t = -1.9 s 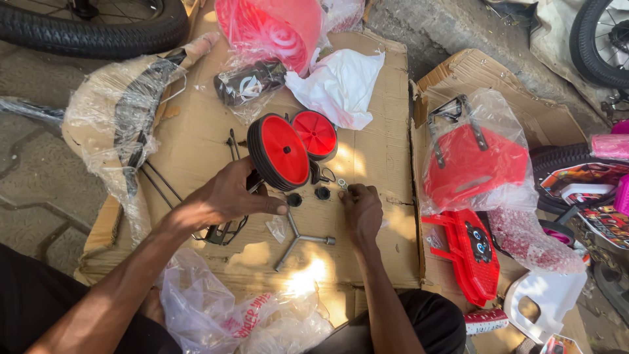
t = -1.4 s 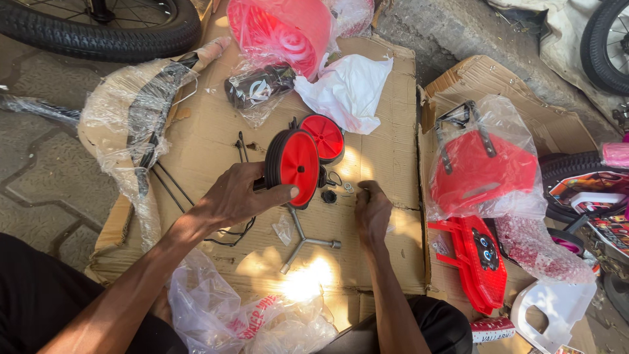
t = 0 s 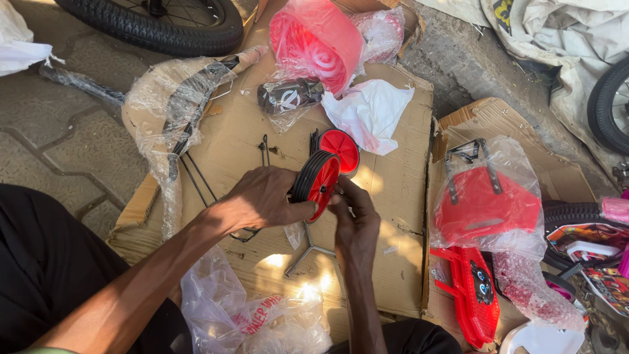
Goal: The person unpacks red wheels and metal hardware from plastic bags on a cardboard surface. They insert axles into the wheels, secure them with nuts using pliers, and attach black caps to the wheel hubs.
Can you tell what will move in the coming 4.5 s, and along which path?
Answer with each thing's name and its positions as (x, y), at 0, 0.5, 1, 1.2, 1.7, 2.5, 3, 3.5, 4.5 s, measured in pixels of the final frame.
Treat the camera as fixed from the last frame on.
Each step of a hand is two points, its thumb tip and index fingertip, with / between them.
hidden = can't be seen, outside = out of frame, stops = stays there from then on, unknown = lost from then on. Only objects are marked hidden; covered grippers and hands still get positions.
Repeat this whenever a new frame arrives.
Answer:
red training wheel with black tire and bracket: (316, 186) (312, 193) (311, 198) (310, 196) (306, 184) (291, 166) (288, 161) (295, 160) (309, 114)
small metal nut: hidden (319, 196) (318, 199) (316, 196) (308, 187) (295, 170) (293, 165) (301, 164) (313, 120)
left hand: (307, 209)/(294, 203) (305, 208)/(286, 204) (300, 206)/(283, 208) (300, 201)/(282, 207) (302, 187)/(279, 200) (291, 166)/(286, 169) (289, 165)/(283, 165) (295, 163)/(294, 161) (306, 119)/(306, 100)
right hand: (334, 196)/(337, 181) (329, 188)/(330, 182) (322, 194)/(319, 185) (325, 198)/(318, 189) (334, 220)/(337, 198) outside outside outside (604, 348)/(562, 313)

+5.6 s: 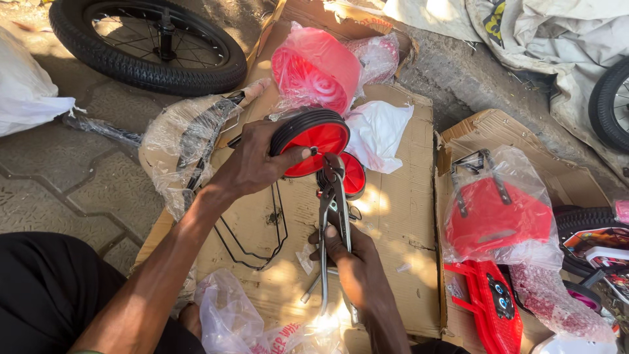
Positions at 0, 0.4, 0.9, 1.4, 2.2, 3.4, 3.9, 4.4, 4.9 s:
red training wheel with black tire and bracket: (311, 144) (310, 145) (310, 149) (311, 149) (311, 152) (310, 167) (311, 174) (308, 159) (314, 165)
small metal nut: (313, 150) (314, 152) (314, 155) (315, 156) (314, 159) (313, 173) (312, 182) (312, 165) (318, 171)
silver slip-joint pliers: (334, 211) (334, 211) (335, 213) (337, 215) (337, 216) (339, 228) (351, 228) (353, 238) (347, 231)
left hand: (307, 153)/(308, 126) (307, 154)/(309, 127) (308, 157)/(311, 123) (309, 157)/(310, 130) (311, 159)/(311, 132) (305, 174)/(301, 160) (308, 183)/(293, 174) (305, 166)/(302, 155) (310, 171)/(295, 165)
right hand: (330, 228)/(318, 233) (328, 229)/(318, 223) (330, 234)/(319, 235) (332, 243)/(321, 233) (332, 236)/(320, 237) (336, 250)/(332, 262) (348, 254)/(345, 247) (356, 256)/(343, 243) (346, 250)/(338, 239)

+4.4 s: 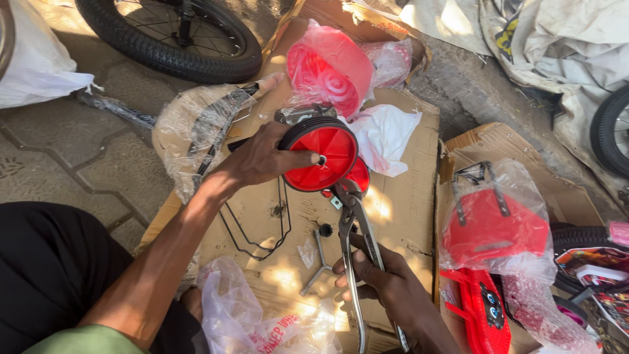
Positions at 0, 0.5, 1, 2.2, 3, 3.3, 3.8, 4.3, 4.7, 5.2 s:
red training wheel with black tire and bracket: (318, 154) (324, 161) (323, 163) (325, 133) (324, 135) (330, 142) (337, 157) (292, 197) (294, 193) (291, 177)
small metal nut: (322, 160) (327, 167) (326, 168) (327, 140) (326, 143) (332, 151) (339, 163) (293, 199) (296, 199) (295, 184)
silver slip-joint pliers: (356, 236) (351, 228) (352, 228) (355, 208) (347, 212) (347, 206) (339, 222) (327, 247) (313, 253) (307, 251)
left hand: (315, 161)/(313, 150) (319, 166)/(304, 159) (320, 167)/(311, 157) (323, 144)/(321, 115) (322, 145)/(323, 113) (326, 154)/(330, 118) (328, 163)/(331, 139) (283, 168)/(297, 176) (298, 168)/(312, 176) (280, 145)/(292, 152)
right hand: (358, 254)/(345, 240) (349, 247)/(340, 236) (350, 248)/(342, 259) (348, 235)/(340, 231) (340, 235)/(333, 224) (339, 230)/(337, 226) (334, 240)/(311, 233) (326, 267)/(324, 279) (309, 278)/(299, 282) (316, 286)/(303, 258)

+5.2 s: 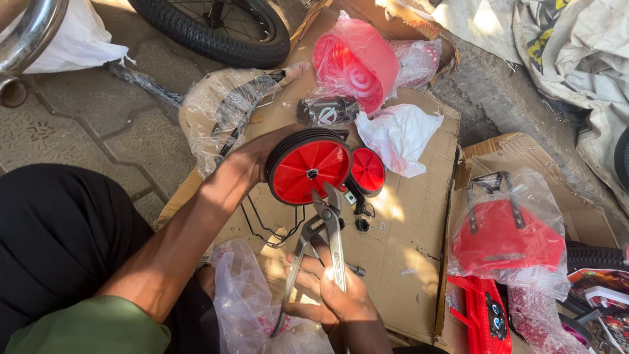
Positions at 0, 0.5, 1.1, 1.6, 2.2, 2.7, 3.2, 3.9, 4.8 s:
red training wheel with black tire and bracket: (309, 167) (312, 177) (314, 179) (317, 169) (319, 159) (321, 165) (320, 171) (321, 151) (341, 162)
small metal nut: (312, 174) (314, 184) (316, 187) (319, 175) (323, 165) (323, 172) (322, 178) (324, 152) (344, 167)
silver slip-joint pliers: (318, 242) (317, 240) (318, 241) (321, 236) (324, 215) (329, 219) (326, 229) (307, 233) (307, 233)
left hand: (301, 134)/(312, 142) (322, 146)/(322, 153) (312, 145)/(319, 155) (322, 138)/(339, 149) (325, 118)/(339, 118) (331, 126)/(343, 123) (328, 133)/(338, 135) (290, 88)/(326, 86) (337, 133)/(357, 111)
right hand: (328, 277)/(315, 248) (335, 270)/(312, 249) (324, 262)/(305, 252) (314, 263)/(304, 248) (340, 248)/(300, 223) (344, 250)/(303, 223) (322, 254)/(303, 242) (338, 230)/(337, 209) (375, 185)/(377, 183)

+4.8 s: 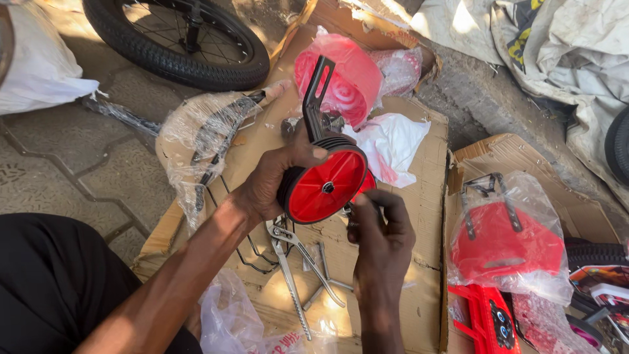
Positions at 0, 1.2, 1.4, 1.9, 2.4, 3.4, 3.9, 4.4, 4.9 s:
red training wheel with black tire and bracket: (324, 181) (330, 185) (330, 186) (327, 181) (334, 178) stops
black plastic hub cap: hidden (361, 199) (364, 199) (364, 195) (350, 189) stops
left hand: (316, 153)/(337, 127) (331, 159)/(342, 143) (326, 165)/(334, 123) (316, 141)/(348, 148) (334, 147)/(351, 151) (343, 159)/(337, 106) (341, 160)/(337, 107) (344, 161)/(339, 117) (340, 149)/(338, 126)
right hand: (362, 201)/(364, 198) (344, 192)/(348, 184) (347, 191)/(349, 185) (357, 201)/(359, 181) (345, 203)/(357, 181) (348, 198)/(358, 182) (348, 198)/(359, 182) (347, 200)/(357, 184) (346, 204)/(359, 185)

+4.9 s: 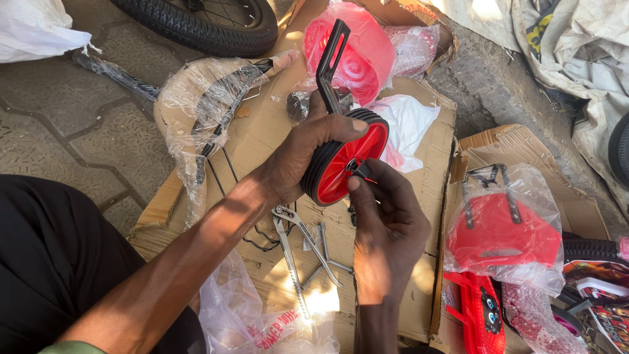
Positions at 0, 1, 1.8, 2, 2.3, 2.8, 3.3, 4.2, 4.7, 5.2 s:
red training wheel with black tire and bracket: (347, 157) (347, 160) (358, 184) (365, 197) (361, 204) (336, 194) (332, 176) (331, 161) stops
black plastic hub cap: (361, 170) (355, 169) (364, 198) (370, 214) (364, 224) (340, 203) (338, 178) (339, 162) (344, 161) (347, 162)
left hand: (354, 125)/(352, 100) (359, 125)/(350, 114) (382, 162)/(393, 157) (387, 187)/(408, 170) (378, 198)/(404, 157) (339, 164)/(360, 164) (317, 129)/(357, 139) (317, 116)/(346, 128) (323, 113)/(344, 125) (323, 112)/(349, 125)
right hand: (353, 184)/(368, 165) (349, 181)/(362, 163) (366, 209)/(415, 144) (369, 223)/(393, 150) (356, 233)/(384, 157) (341, 211)/(349, 158) (341, 178)/(331, 149) (345, 175)/(347, 154) (348, 176)/(348, 153) (351, 177)/(352, 154)

